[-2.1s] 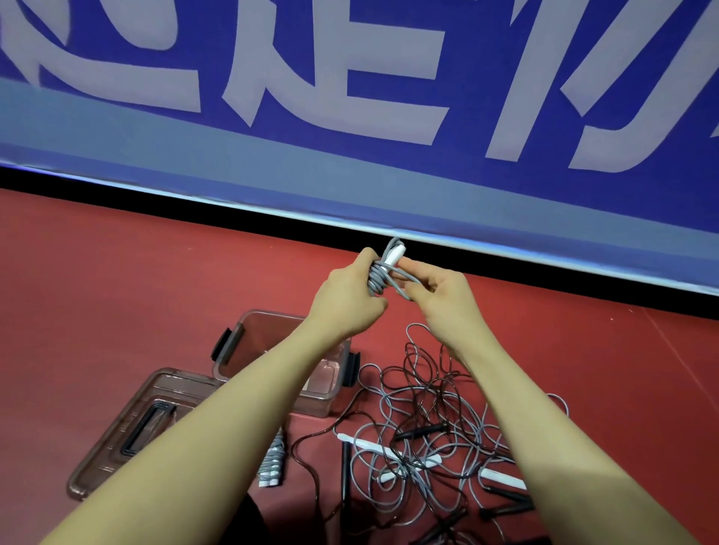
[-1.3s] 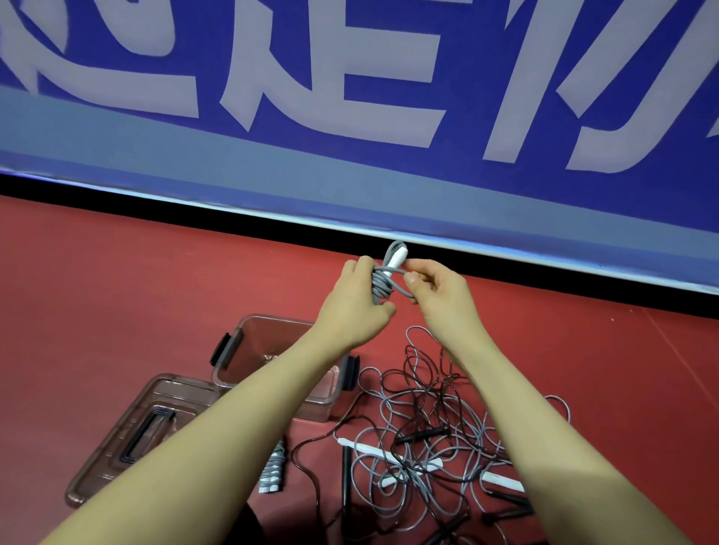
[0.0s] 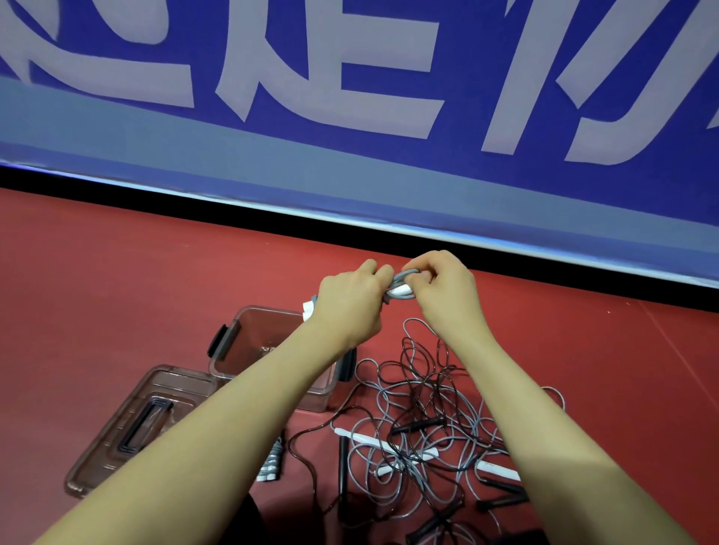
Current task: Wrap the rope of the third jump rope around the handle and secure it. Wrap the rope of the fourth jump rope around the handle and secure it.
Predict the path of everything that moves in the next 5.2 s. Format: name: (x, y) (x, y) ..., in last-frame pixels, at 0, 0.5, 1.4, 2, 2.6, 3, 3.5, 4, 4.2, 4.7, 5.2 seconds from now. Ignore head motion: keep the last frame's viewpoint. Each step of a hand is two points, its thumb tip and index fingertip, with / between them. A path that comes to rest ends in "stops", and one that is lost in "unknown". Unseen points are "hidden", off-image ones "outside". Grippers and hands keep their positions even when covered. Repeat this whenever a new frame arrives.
gray jump rope with white handles: (365, 297) (367, 298) (384, 279) (374, 301) (400, 309) (385, 324) (292, 330) (209, 402) (203, 416) (214, 424) (215, 438)
left hand: (374, 291)/(379, 277) (396, 284)/(376, 294) (400, 272)/(392, 264) (416, 302)/(387, 285) (397, 311)/(385, 294) (386, 340)/(376, 320) (312, 339)/(300, 326) (226, 403)/(207, 401) (221, 414)/(204, 417) (223, 422)/(215, 420) (334, 422)/(332, 427)
right hand: (413, 277)/(401, 273) (409, 283)/(400, 278) (406, 268)/(397, 256) (410, 264)/(407, 272) (438, 252)/(428, 257) (408, 271)/(400, 271) (326, 344)/(308, 339) (244, 421)/(227, 416) (239, 430)/(224, 421) (253, 428)/(242, 429) (363, 427)/(357, 426)

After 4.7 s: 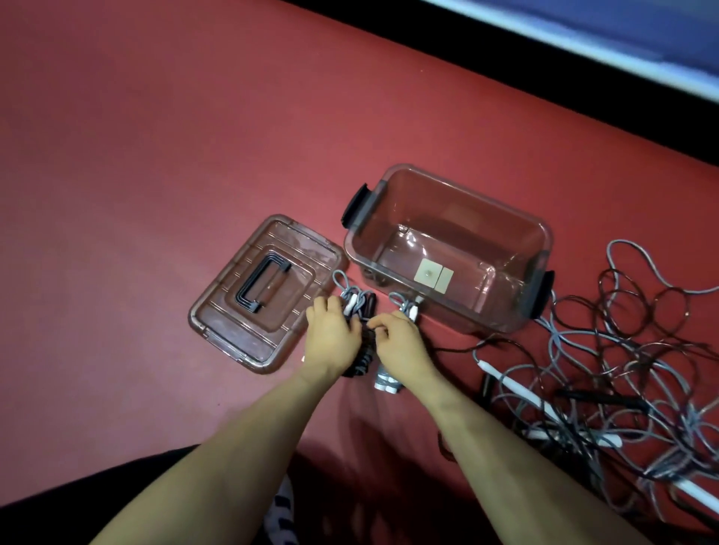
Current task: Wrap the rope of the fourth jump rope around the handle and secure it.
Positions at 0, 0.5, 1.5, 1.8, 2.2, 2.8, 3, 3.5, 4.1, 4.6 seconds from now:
gray jump rope with white handles: (343, 317) (348, 343) (348, 343) hidden hidden hidden hidden hidden hidden hidden
dark brown jump rope with black handles: (616, 365) (616, 365) (659, 401) outside outside outside outside outside outside outside
left hand: (350, 315)/(339, 307) (513, 381)/(507, 385) outside/(706, 362) unknown
right hand: (384, 332)/(368, 326) (547, 395)/(536, 390) outside outside outside unknown

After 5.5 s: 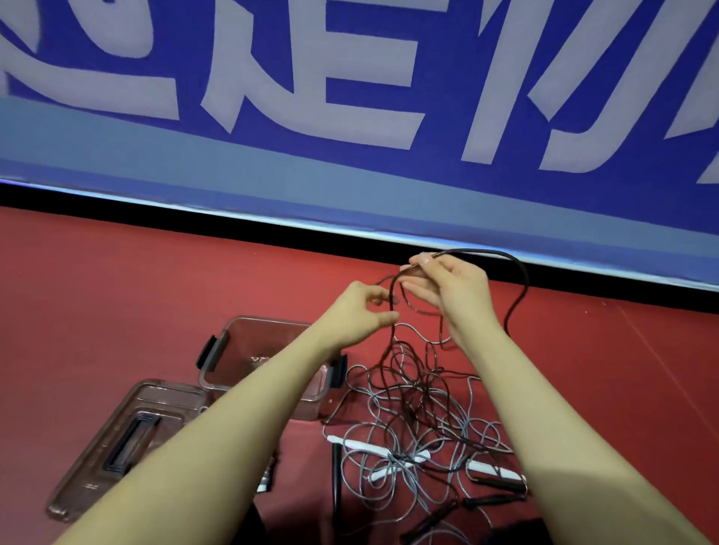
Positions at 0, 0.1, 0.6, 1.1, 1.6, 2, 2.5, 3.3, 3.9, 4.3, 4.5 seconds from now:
dark brown jump rope with black handles: (410, 326) (411, 325) (396, 339) (411, 342) (400, 346) (398, 331) (410, 332) (404, 339) (387, 339) (400, 342) (402, 341)
left hand: (396, 312)/(397, 304) (396, 296)/(393, 302) (387, 250)/(388, 263) (405, 317)/(394, 300) (385, 263)/(374, 266) (381, 273)/(374, 245) (398, 283)/(394, 301) (408, 308)/(403, 303) (396, 263)/(395, 284) (405, 313)/(405, 310) (403, 288)/(402, 291)
right hand: (419, 257)/(411, 264) (424, 251)/(415, 258) (375, 331)/(371, 326) (422, 269)/(416, 283) (396, 301)/(394, 316) (454, 250)/(440, 269) (479, 232)/(455, 240) (451, 237)/(442, 235) (376, 329)/(372, 329) (434, 245)/(427, 244) (445, 239)/(427, 242)

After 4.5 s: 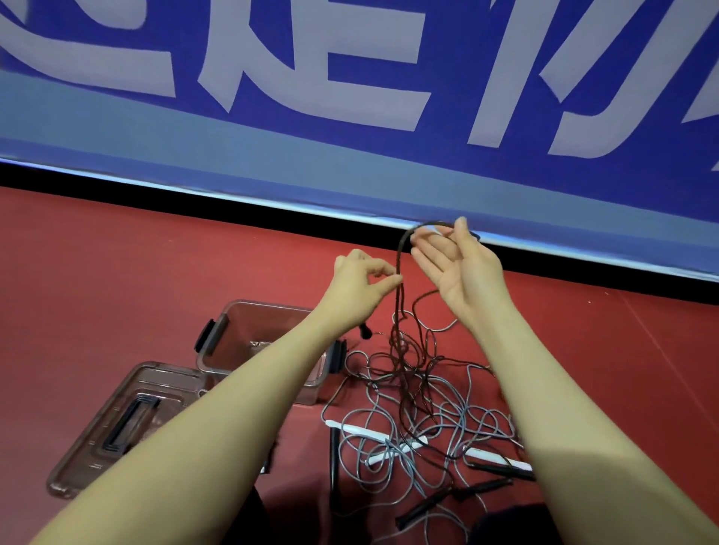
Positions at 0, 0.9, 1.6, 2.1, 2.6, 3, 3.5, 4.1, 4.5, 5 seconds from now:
dark brown jump rope with black handles: (402, 328) (394, 329) (385, 333) (378, 343) (383, 332) (387, 335) (395, 329) (395, 317) (399, 308) (396, 294)
left hand: (404, 274)/(403, 277) (404, 284)/(400, 287) (377, 293)/(389, 281) (390, 262)/(389, 266) (376, 272)/(391, 266) (387, 264)/(389, 277) (393, 256)/(396, 265) (395, 264)/(388, 258) (380, 258)/(371, 275) (376, 263)/(360, 265)
right hand: (450, 223)/(430, 227) (456, 223)/(449, 222) (408, 251)/(397, 252) (399, 274)/(392, 269) (408, 256)/(397, 260) (432, 248)/(430, 274) (402, 255)/(390, 287) (416, 234)/(413, 254) (421, 250)/(408, 255) (409, 248)/(396, 221)

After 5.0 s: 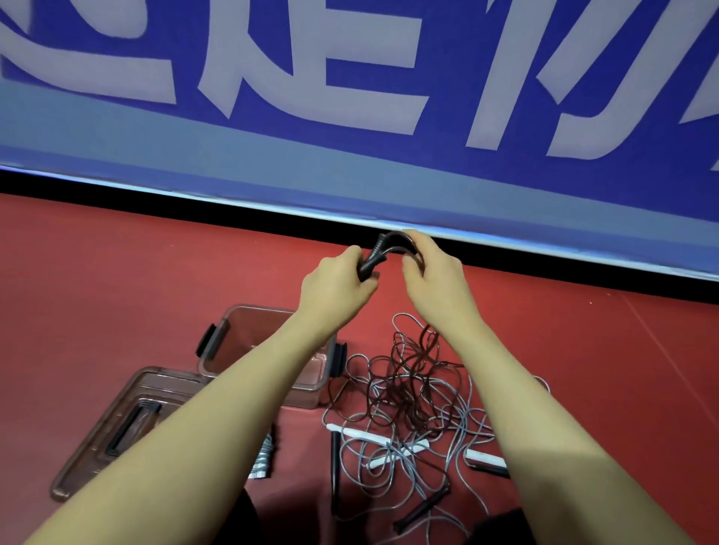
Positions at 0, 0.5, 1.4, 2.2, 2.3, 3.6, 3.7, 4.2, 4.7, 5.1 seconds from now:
dark brown jump rope with black handles: (393, 298) (391, 299) (379, 295) (379, 276) (381, 275) (371, 292) (371, 290) (375, 287) (365, 278) (364, 285)
left hand: (374, 267)/(357, 270) (385, 260)/(390, 268) (376, 231)/(360, 244) (368, 221)/(369, 232) (354, 219)/(328, 220) (345, 280)/(340, 278) (349, 279)/(340, 276) (328, 296)/(322, 285) (340, 267)/(328, 261) (332, 273)/(324, 272)
right hand: (406, 253)/(393, 226) (400, 256)/(395, 255) (392, 241)/(382, 288) (419, 248)/(403, 288) (430, 247)/(416, 281) (408, 270)/(393, 262) (408, 264)/(397, 262) (398, 277)/(393, 293) (371, 311)/(370, 319) (393, 271)/(379, 265)

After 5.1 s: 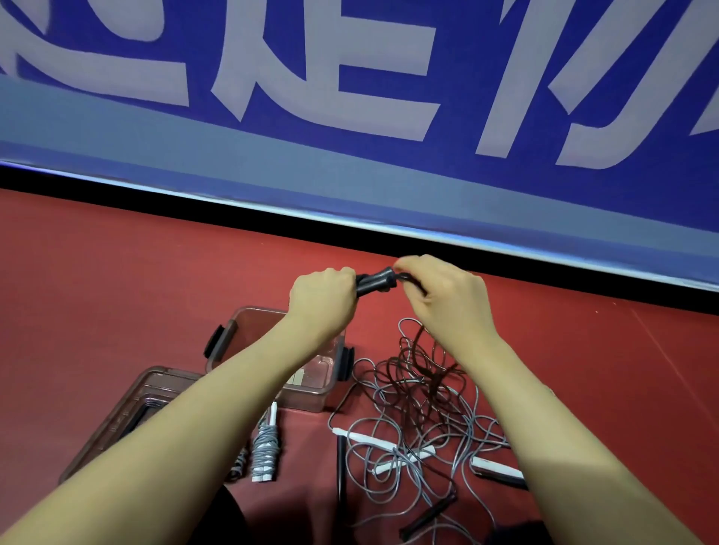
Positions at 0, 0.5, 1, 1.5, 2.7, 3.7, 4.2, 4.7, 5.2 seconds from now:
dark brown jump rope with black handles: (380, 290) (401, 311) (402, 289) (371, 272) (386, 243) (402, 324) (402, 264) (368, 267) (386, 309)
left hand: (346, 277)/(339, 275) (372, 294)/(365, 297) (375, 277)/(367, 280) (337, 266)/(330, 264) (367, 239)/(355, 238) (379, 309)/(368, 310) (382, 259)/(372, 255) (334, 272)/(336, 264) (350, 306)/(355, 292)
right hand: (410, 277)/(396, 270) (395, 273)/(421, 289) (402, 302)/(393, 296) (368, 309)/(378, 316) (383, 288)/(387, 288) (403, 269)/(427, 274) (390, 291)/(396, 281) (378, 305)/(373, 315) (405, 282)/(388, 277)

